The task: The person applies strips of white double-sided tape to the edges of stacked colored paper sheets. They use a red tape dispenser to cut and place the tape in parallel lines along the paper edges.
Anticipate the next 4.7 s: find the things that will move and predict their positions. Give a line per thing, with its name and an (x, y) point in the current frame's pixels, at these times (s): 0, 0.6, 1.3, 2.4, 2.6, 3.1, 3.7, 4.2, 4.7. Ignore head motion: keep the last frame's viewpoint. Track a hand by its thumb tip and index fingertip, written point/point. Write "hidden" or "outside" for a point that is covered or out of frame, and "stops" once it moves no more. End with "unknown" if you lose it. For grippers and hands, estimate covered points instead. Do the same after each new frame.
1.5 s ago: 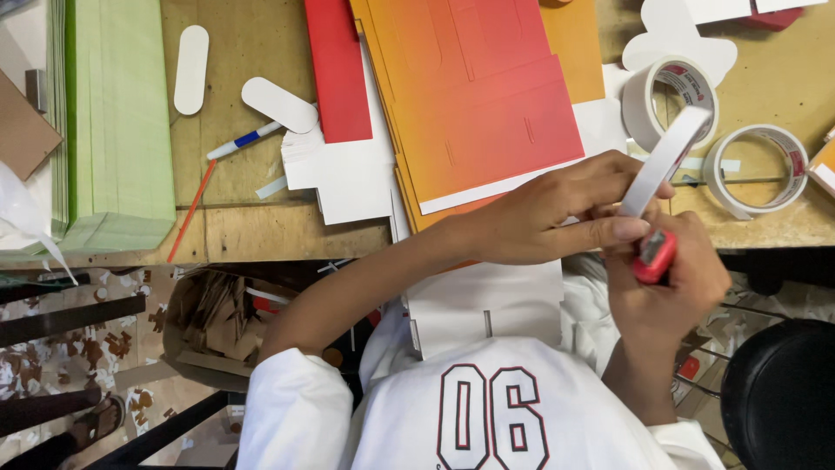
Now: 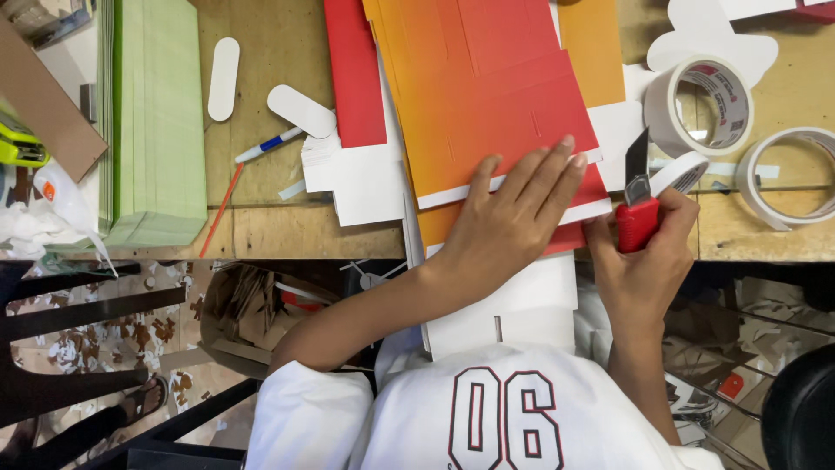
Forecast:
narrow white tape roll: (678, 175) (671, 178) (702, 253) (601, 216) (594, 211) (566, 209) (558, 207) (568, 206) (565, 202)
red utility knife: (637, 215) (631, 219) (679, 312) (580, 267) (547, 264) (513, 263) (504, 258) (513, 260) (511, 254)
orange-red gradient sheet: (485, 78) (501, 53) (492, 88) stops
orange-red gradient sheet: (502, 205) (494, 179) (455, 180) stops
left hand: (546, 190)/(579, 157) (519, 178)/(564, 146) (589, 277)/(579, 277) (504, 239)/(496, 221) (469, 244)/(459, 231) (437, 238)/(434, 241) (442, 239)/(437, 238) (441, 248)/(443, 237) (451, 241)/(436, 238)
right hand: (602, 221)/(650, 201) (596, 210)/(645, 205) (791, 322)/(761, 234) (526, 225)/(597, 207) (499, 239)/(553, 207) (487, 238)/(515, 210) (482, 235)/(509, 205) (489, 238)/(520, 203) (493, 240)/(521, 199)

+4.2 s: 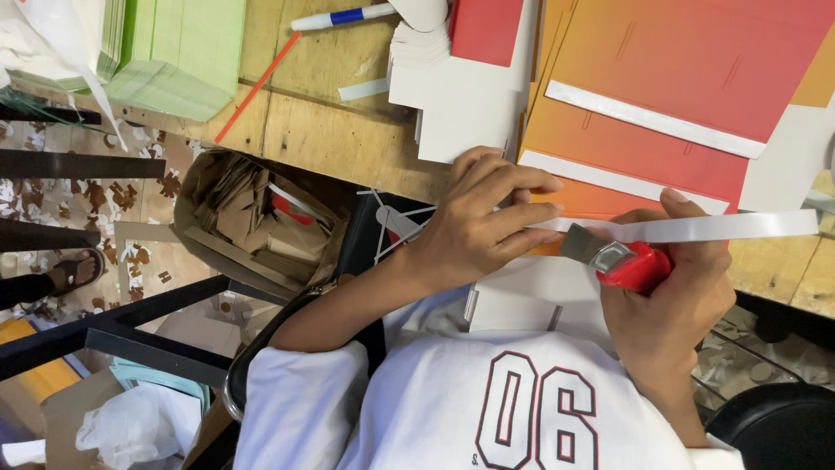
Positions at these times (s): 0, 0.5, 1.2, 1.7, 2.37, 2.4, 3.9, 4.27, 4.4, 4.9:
narrow white tape roll: (737, 226) (725, 217) (756, 251) outside outside outside outside outside outside outside
red utility knife: (628, 264) (620, 253) (673, 287) (796, 266) (774, 257) (773, 258) outside outside outside outside
orange-red gradient sheet: (685, 52) (685, 52) (685, 52) (685, 52) (685, 52) (685, 52) (685, 52) (685, 52) (685, 52) outside
orange-red gradient sheet: (633, 155) (633, 155) (633, 155) (633, 155) (633, 155) (633, 155) (633, 155) (633, 155) (633, 155) (613, 148)
orange-red gradient sheet: (607, 204) (607, 204) (607, 204) (607, 204) (607, 204) (607, 204) (607, 204) (607, 204) (607, 204) (643, 250)
left hand: (560, 229)/(557, 215) (561, 221)/(548, 212) (544, 254)/(512, 228) (539, 263)/(509, 230) (597, 302)/(618, 222) (608, 306)/(636, 222) (801, 218)/(790, 196) (730, 268)/outside (714, 269)/(747, 217) (740, 247)/(773, 221)
right hand: (596, 227)/(675, 204) (596, 228)/(669, 196) (652, 226)/(643, 239) (782, 215)/(775, 221) (773, 211)/(782, 222) (773, 209)/(784, 223) (799, 336)/outside outside outside outside

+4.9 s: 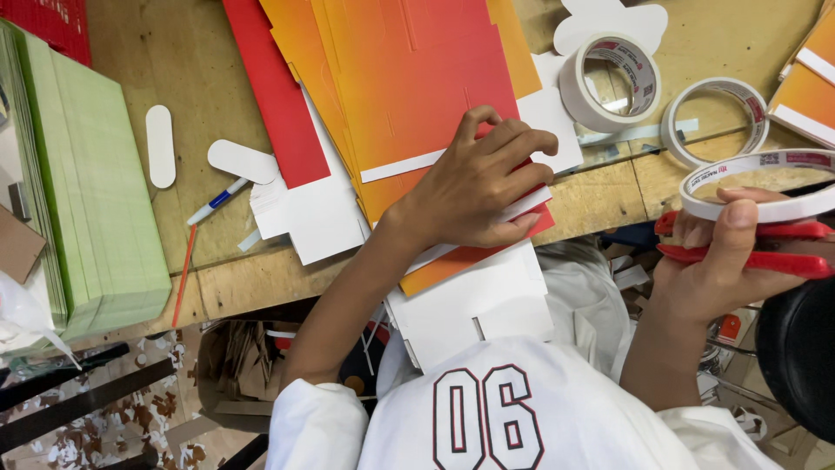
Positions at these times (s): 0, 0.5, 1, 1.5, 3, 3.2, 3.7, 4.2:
narrow white tape roll: (763, 185) (609, 148) (652, 147) (589, 208) (527, 171) (532, 169) (527, 171) (518, 175)
red utility knife: (763, 248) (564, 197) (639, 205) (638, 244) (515, 237) (516, 235) (509, 240) (499, 243)
orange-red gradient sheet: (417, 68) (398, 82) (386, 83) (386, 110) stops
orange-red gradient sheet: (391, 195) (401, 187) (362, 166) (400, 162) stops
orange-red gradient sheet: (463, 245) (385, 236) (370, 201) (411, 191) stops
left hand: (541, 204)/(538, 178) (505, 188)/(503, 205) (500, 174)/(478, 165) (538, 250)/(520, 219) (413, 299)/(384, 263) (395, 296)/(374, 279) stops
right hand: (738, 202)/(735, 203) (569, 199)/(586, 215) (595, 167)/(609, 172) (664, 215)/(640, 213) (480, 224)/(488, 210) (484, 219)/(491, 209) (497, 227)/(483, 216) (478, 224)/(477, 222)

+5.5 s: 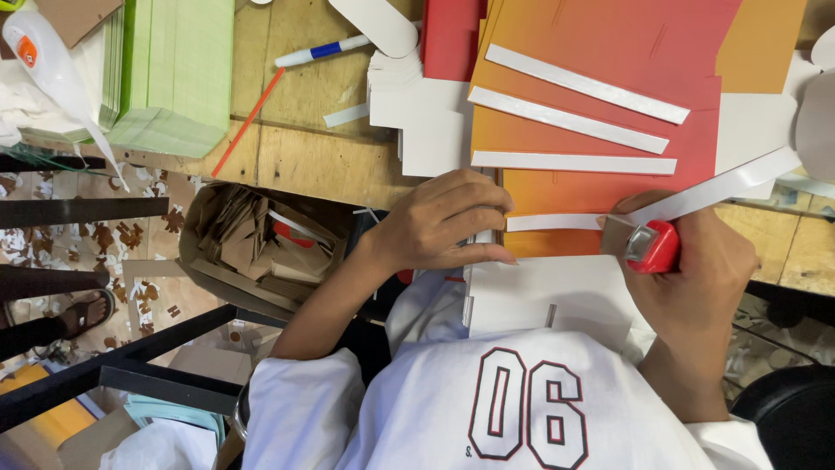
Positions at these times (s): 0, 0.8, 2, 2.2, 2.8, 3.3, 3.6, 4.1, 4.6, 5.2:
narrow white tape roll: (724, 184) (717, 185) outside outside outside outside (789, 184) (792, 157) outside outside
red utility knife: (648, 244) (638, 245) (757, 232) (749, 231) (733, 222) (807, 239) (806, 289) (738, 271) (774, 290) outside
left hand: (521, 256)/(496, 227) (521, 258)/(508, 226) (522, 261)/(508, 223) (525, 268)/(508, 223) (639, 301)/(635, 211) (735, 220)/(771, 186) (753, 189)/(743, 193) (748, 162)/(722, 178) (800, 201)/(831, 179) (649, 233)/(709, 185)
right hand: (635, 217)/(643, 209) (638, 222)/(625, 213) (738, 189)/(750, 199) (734, 192)/(744, 197) (748, 211)/(741, 199) (768, 196)/(788, 217) (750, 269)/(786, 232) (713, 279)/(759, 272) (694, 284)/(773, 241) (813, 264)/(804, 264)

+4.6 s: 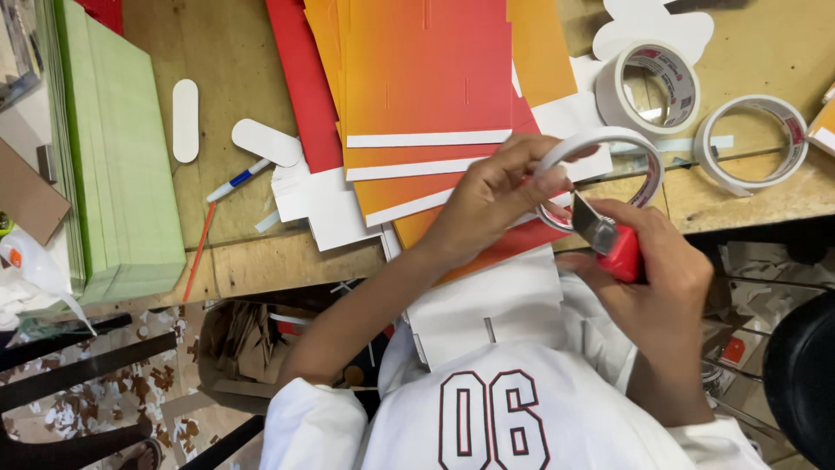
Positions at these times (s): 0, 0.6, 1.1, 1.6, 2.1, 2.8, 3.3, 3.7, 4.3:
narrow white tape roll: (600, 179) (701, 187) (718, 196) (725, 201) (739, 203) (595, 175) (612, 173) (673, 206) (673, 206)
red utility knife: (613, 244) (674, 248) (729, 258) (728, 262) (739, 265) (571, 225) (610, 222) (712, 255) (691, 267)
orange-red gradient sheet: (428, 60) (428, 60) (428, 60) (423, 47) (422, 36) (397, 37) (376, 35) (405, 124) (405, 124)
orange-red gradient sheet: (424, 155) (424, 155) (424, 155) (407, 151) (393, 144) (361, 155) (328, 130) (356, 170) (356, 170)
orange-red gradient sheet: (411, 191) (411, 191) (411, 191) (385, 186) (386, 181) (367, 185) (343, 158) (330, 194) (330, 194)
orange-red gradient sheet: (509, 235) (509, 235) (509, 235) (541, 200) (487, 222) (509, 140) (378, 196) (404, 213) (404, 213)
left hand: (560, 177)/(587, 151) (511, 232)/(519, 183) (536, 216)/(553, 181) (556, 234)/(537, 183) (592, 184)/(546, 180) (500, 207)/(515, 200) (523, 187)/(516, 162) (609, 275)/(585, 245) (520, 274)/(492, 287)
right hand: (557, 260)/(595, 206) (632, 214)/(633, 215) (695, 225)/(747, 251) (697, 228)/(751, 251) (691, 222)/(708, 223) (556, 225)/(578, 217) (560, 198)/(582, 212) (733, 229)/(719, 218) (659, 232)/(661, 232)

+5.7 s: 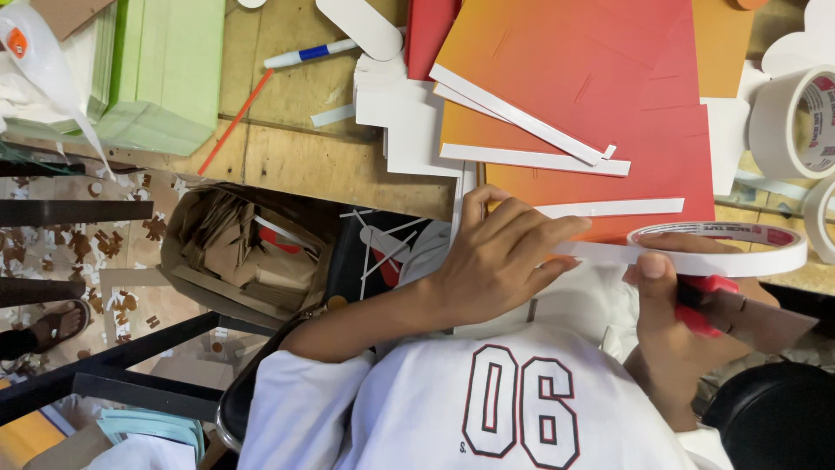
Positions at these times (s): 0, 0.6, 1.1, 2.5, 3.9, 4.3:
narrow white tape roll: (718, 247) (707, 241) (705, 237) (803, 229) (808, 220) (803, 219)
red utility knife: (711, 304) (672, 287) (668, 283) (759, 267) (729, 250) (725, 249)
left hand: (579, 256)/(581, 223) (568, 261)/(538, 245) (574, 265)/(535, 245) (544, 280)/(510, 268) (589, 303)/(595, 252) (610, 287)/(601, 238)
right hand: (652, 240)/(647, 243) (627, 245)/(673, 303) (627, 236)/(637, 264) (733, 218)/(740, 220) (723, 227)/(728, 242) (723, 232)/(725, 226)

